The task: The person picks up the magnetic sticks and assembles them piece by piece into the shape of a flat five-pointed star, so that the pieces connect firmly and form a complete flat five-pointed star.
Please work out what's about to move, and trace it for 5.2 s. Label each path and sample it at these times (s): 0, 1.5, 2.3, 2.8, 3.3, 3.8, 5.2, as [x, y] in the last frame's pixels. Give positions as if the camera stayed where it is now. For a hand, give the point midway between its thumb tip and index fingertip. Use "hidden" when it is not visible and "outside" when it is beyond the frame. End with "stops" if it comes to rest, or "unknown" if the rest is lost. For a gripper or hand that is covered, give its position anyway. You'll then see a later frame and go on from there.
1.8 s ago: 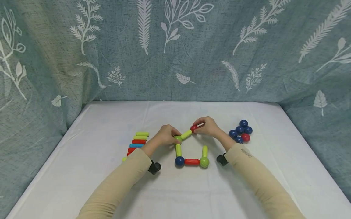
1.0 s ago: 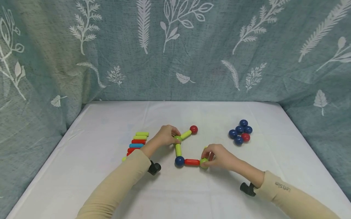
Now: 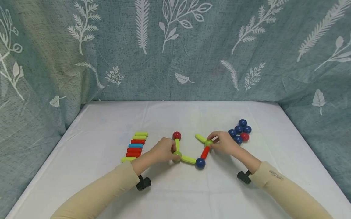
lime green magnetic stick: [141, 134] [142, 134] [185, 128] [187, 133] [184, 136] stops
left hand: [171, 155] [136, 131] [177, 128] [178, 133] [176, 136] [172, 139] [172, 138]
right hand: [201, 143] [201, 141] [201, 141] [201, 142] [201, 141] [201, 138] [234, 121]

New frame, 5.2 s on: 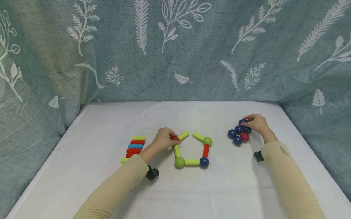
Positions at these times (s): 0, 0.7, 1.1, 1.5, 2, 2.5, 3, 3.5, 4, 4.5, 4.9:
lime green magnetic stick: [184, 136] [184, 136] [184, 136] [183, 135] [183, 135] [183, 136] [183, 135] [180, 139] [177, 144] stops
dark blue magnetic ball: [242, 123] [222, 114] [198, 121] [190, 128] [190, 129] [190, 130] [190, 130] [184, 131] [181, 135] stops
left hand: [172, 139] [172, 138] [172, 138] [172, 138] [172, 138] [172, 139] [172, 139] [170, 145] [169, 151] [168, 151] [159, 146]
right hand: [234, 121] [214, 113] [191, 120] [183, 127] [190, 133] [196, 140] [196, 138] [194, 133] [194, 132] [200, 150] [201, 153]

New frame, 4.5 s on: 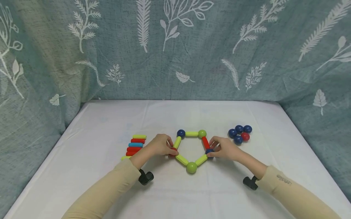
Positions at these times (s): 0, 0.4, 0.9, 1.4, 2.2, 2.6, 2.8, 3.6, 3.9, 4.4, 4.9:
lime green magnetic stick: [177, 142] [177, 143] [177, 143] [177, 143] [177, 143] [177, 143] [177, 142] [178, 152] [184, 157] stops
dark blue magnetic ball: [181, 134] [181, 134] [181, 134] [181, 134] [181, 134] [181, 135] [181, 135] [174, 142] [175, 150] stops
lime green magnetic stick: [139, 137] [139, 137] [139, 137] [153, 125] [186, 127] [186, 127] [187, 126] hidden hidden hidden [166, 144]
left hand: [169, 149] [160, 144] [132, 134] [145, 125] [176, 127] [176, 128] [176, 127] [169, 142] [169, 149] [169, 150] [150, 139]
right hand: [200, 149] [201, 151] [201, 151] [201, 151] [201, 152] [202, 152] [201, 152] [200, 137] [197, 132] stops

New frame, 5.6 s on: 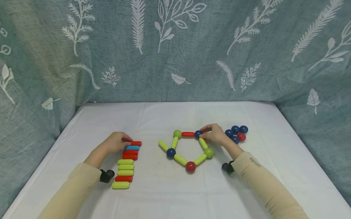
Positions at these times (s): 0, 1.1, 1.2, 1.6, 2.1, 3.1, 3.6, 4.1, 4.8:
lime green magnetic stick: [180, 160] [180, 160] [180, 160] [180, 160] [181, 160] [182, 161] [190, 161] [196, 160] [191, 164]
dark blue magnetic ball: [171, 153] [171, 153] [171, 153] [171, 153] [172, 153] [172, 155] [178, 161] [185, 164] [178, 164]
lime green magnetic stick: [163, 146] [163, 146] [163, 146] [164, 146] [165, 145] [164, 148] [166, 159] [172, 167] [166, 164]
red magnetic stick: [135, 144] [168, 134] [168, 134] [168, 135] hidden hidden [162, 148] [164, 158] [161, 153]
left hand: [126, 141] [158, 133] [158, 133] [160, 132] [171, 131] [172, 132] [165, 138] [164, 145] [164, 142]
right hand: [193, 133] [193, 133] [193, 133] [193, 133] [198, 142] [201, 149] [198, 138] [194, 134] [197, 139]

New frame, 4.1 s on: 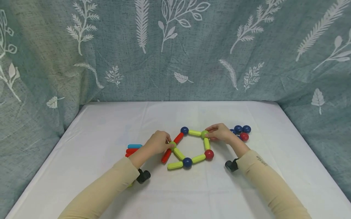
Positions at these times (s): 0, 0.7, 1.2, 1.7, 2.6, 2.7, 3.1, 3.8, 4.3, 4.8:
magnetic stick and ball assembly: [190, 147] [190, 149] [189, 152] [189, 151] [189, 148] [189, 148] [188, 150] [188, 154] stops
lime green magnetic stick: [199, 159] [193, 163] [179, 162] [173, 151] [174, 145] [174, 145] [174, 147] [173, 150] stops
dark blue magnetic ball: [187, 163] [181, 163] [170, 154] [173, 147] [178, 134] [178, 134] [178, 136] [177, 139] stops
lime green magnetic stick: [175, 165] [168, 162] [165, 147] [172, 140] [184, 127] [184, 126] [184, 128] [183, 131] stops
red magnetic stick: [166, 156] [164, 152] hidden hidden [194, 126] [194, 126] [194, 128] stops
dark blue magnetic ball: [247, 129] [247, 129] [247, 129] [247, 129] [247, 129] [247, 129] [247, 129] [246, 129] [246, 121] [205, 115]
left hand: [166, 144] [167, 141] [172, 134] [184, 131] [174, 131] [172, 133] [171, 137] stops
right hand: [197, 133] [200, 139] [202, 157] [194, 167] [194, 157] [198, 150] [223, 123] [238, 125] [237, 118] [198, 114]

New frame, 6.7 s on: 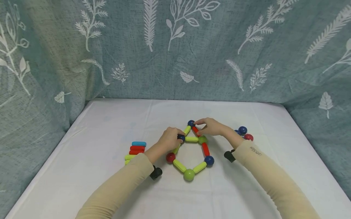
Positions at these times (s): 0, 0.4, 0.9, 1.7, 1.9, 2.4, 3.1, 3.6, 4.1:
lime green magnetic stick: [176, 150] [177, 149] [176, 150] [188, 162] stops
dark blue magnetic ball: [181, 139] [181, 138] [180, 140] [179, 154] stops
lime green magnetic stick: [187, 130] [187, 130] [186, 130] hidden hidden hidden [169, 146] stops
red magnetic stick: [196, 131] [196, 131] [195, 131] [175, 136] stops
dark blue magnetic ball: [191, 123] [192, 123] [189, 124] [163, 139] stops
light blue magnetic stick: [139, 144] [139, 144] [139, 144] [139, 144] [139, 144] [139, 144] [139, 144] [140, 142] [174, 124]
left hand: [177, 137] [177, 137] [175, 138] [173, 154] [173, 154] [172, 153] [134, 139] [132, 139] [163, 125]
right hand: [188, 128] [202, 150] [204, 156] [200, 133] stops

